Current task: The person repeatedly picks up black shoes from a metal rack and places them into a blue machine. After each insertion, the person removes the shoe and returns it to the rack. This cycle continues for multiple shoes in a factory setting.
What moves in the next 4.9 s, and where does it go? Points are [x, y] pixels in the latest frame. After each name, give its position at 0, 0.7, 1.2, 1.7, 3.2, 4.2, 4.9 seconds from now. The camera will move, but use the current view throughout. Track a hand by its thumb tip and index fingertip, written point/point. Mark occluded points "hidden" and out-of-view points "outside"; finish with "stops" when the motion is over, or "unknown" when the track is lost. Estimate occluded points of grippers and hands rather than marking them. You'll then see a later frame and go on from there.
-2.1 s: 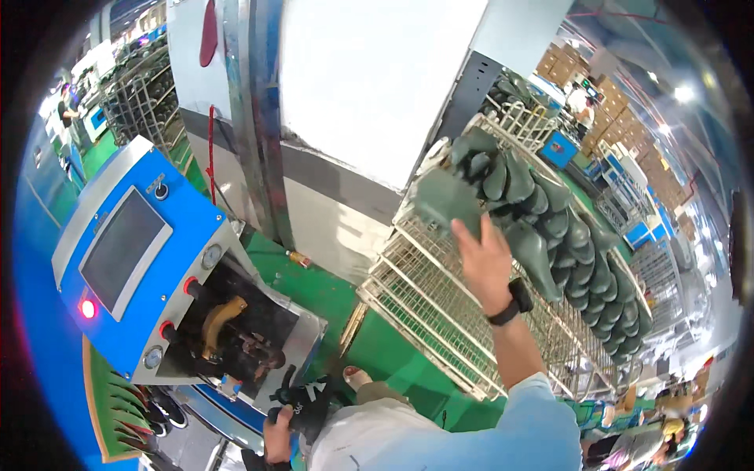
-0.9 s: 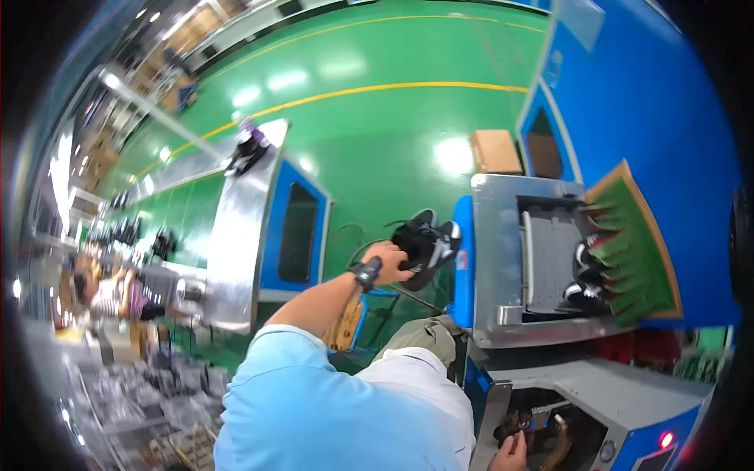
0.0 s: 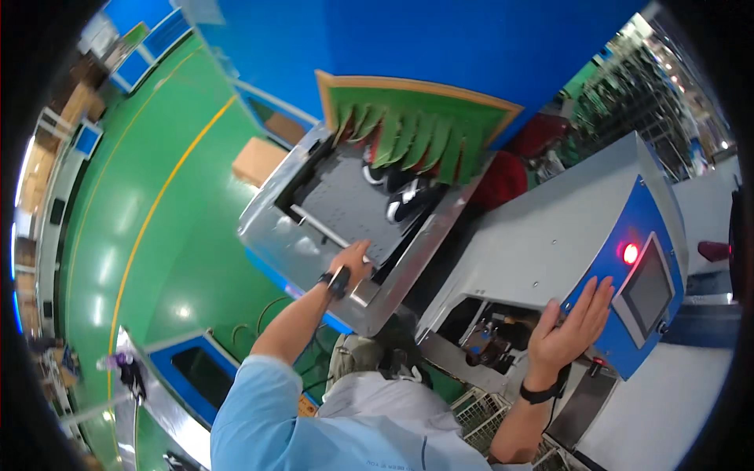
black sneaker with white trim: [411, 201] [384, 239] [487, 372] [505, 401] [455, 415] [451, 417] [287, 253]
dark green shoe last: hidden [369, 205] [435, 287] [500, 369] [499, 370] hidden hidden
left hand: [368, 265]/[363, 243] [377, 237]/[378, 233] [464, 369]/[445, 366] [452, 393]/[432, 390] [457, 382]/[447, 402] [462, 424]/[460, 414] [294, 283]/[285, 276]
right hand: [557, 297]/[596, 276] [530, 318]/[575, 299] [479, 390]/[524, 345] [512, 397]/[532, 374] [460, 415]/[486, 402] outside [495, 408]/[499, 399]

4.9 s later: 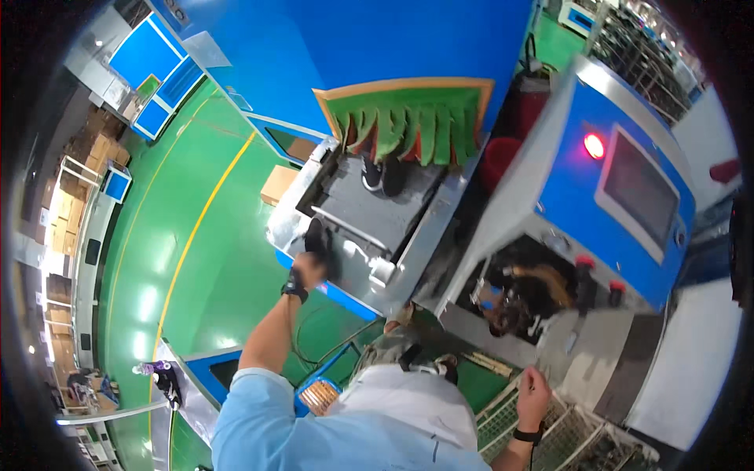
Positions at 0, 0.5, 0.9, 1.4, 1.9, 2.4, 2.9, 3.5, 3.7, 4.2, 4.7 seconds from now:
black sneaker with white trim: [372, 174] [375, 173] [374, 184] [489, 323] [538, 365] [538, 316] [541, 316] [539, 308] [546, 319] [540, 320] [530, 325]
left hand: [325, 269]/[317, 263] [379, 171]/[367, 162] [372, 184]/[372, 183] [452, 340]/[463, 307] [488, 361]/[476, 366] [481, 329]/[484, 332] [473, 328]/[472, 331] [547, 339]/[552, 307] [562, 337]/[563, 320] [541, 339]/[543, 330] [546, 335]/[552, 326]
right hand: [529, 380]/[533, 371] [478, 381]/[485, 373] [470, 360]/[481, 350] [498, 328]/[497, 294] [539, 358]/[566, 334] [529, 318]/[557, 291] [531, 314]/[566, 298] [501, 340]/[541, 340] [501, 343]/[529, 338] [504, 343]/[521, 341] [489, 345]/[527, 344]

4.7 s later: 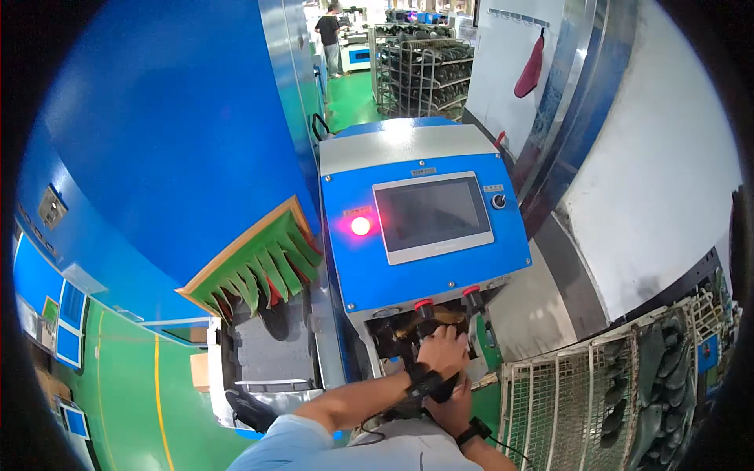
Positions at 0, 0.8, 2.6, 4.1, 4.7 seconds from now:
black sneaker with white trim: [441, 359] [444, 415] [359, 432] hidden hidden
black sneaker with white trim: [277, 320] [277, 320] [277, 320] [277, 320] [286, 337]
dark green shoe last: hidden [436, 349] [607, 435] hidden hidden
left hand: [461, 352]/[460, 342] [460, 391]/[456, 379] [342, 447]/[342, 442] [292, 439]/[274, 430] [286, 349]/[287, 347]
right hand: [425, 397]/[453, 371] [439, 428]/[461, 404] [600, 456]/[605, 455] [436, 399]/[435, 389] [419, 429]/[424, 416]

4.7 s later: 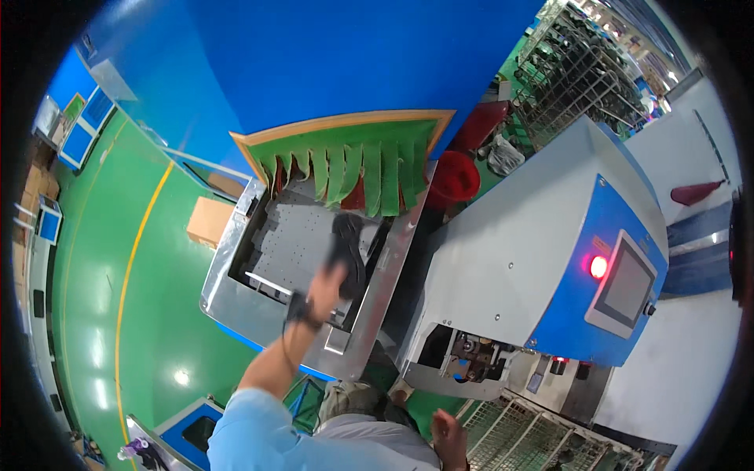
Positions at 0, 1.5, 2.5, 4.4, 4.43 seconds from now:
black sneaker with white trim: [346, 254] [503, 386] [501, 385] [467, 457] [470, 459]
left hand: [340, 269]/[338, 264] [432, 409]/[417, 408] [472, 395]/[464, 379] [460, 449]/[458, 431] [463, 451]/[463, 433]
right hand: [431, 425]/[438, 412] [490, 374]/[521, 342] [487, 377]/[520, 374] outside outside

